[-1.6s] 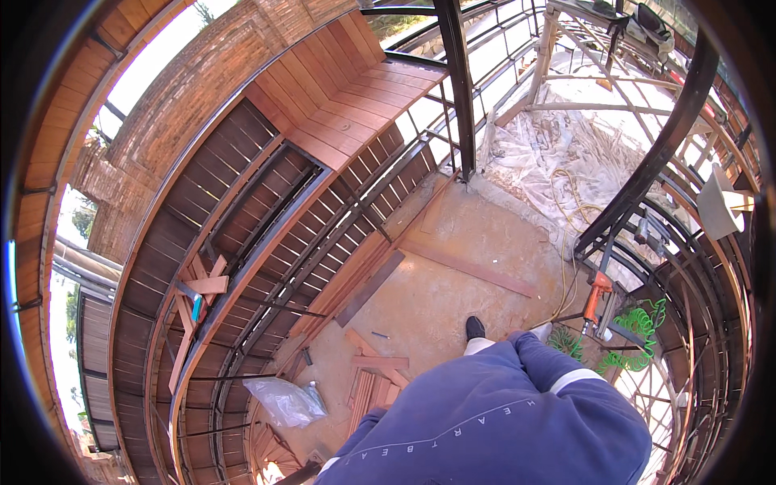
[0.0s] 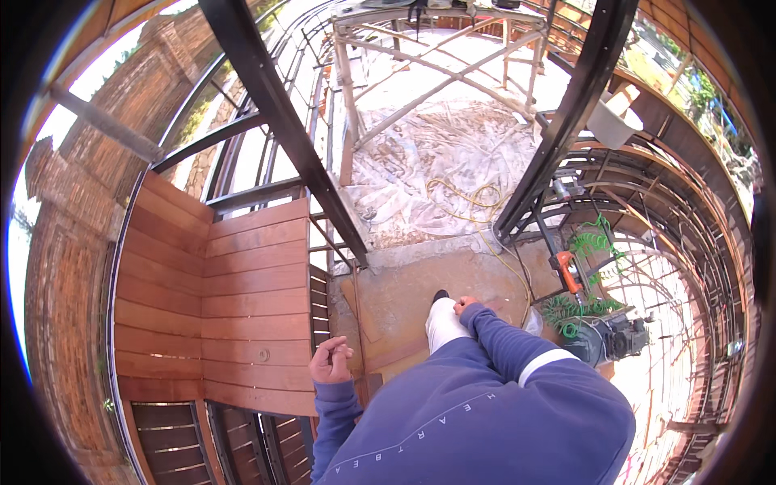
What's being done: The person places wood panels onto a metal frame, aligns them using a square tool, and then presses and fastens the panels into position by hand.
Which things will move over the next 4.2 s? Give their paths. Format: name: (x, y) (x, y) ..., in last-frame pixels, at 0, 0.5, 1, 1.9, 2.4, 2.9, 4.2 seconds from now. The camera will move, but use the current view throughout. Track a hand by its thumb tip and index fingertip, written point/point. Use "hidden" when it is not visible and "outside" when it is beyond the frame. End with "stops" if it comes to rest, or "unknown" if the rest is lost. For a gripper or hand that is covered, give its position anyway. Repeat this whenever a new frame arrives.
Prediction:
left hand: (336, 348)/(341, 340) (393, 210)/(397, 200) (449, 194)/(450, 197) (498, 205)/(496, 207) (484, 206)/(483, 206) (493, 200)/(493, 201) (471, 190)/(471, 192)
right hand: (456, 309)/(458, 309) (481, 276)/(482, 280) (489, 330)/(490, 330) (453, 315)/(456, 320) (466, 278)/(466, 285) (467, 263)/(466, 270) (441, 259)/(441, 265)

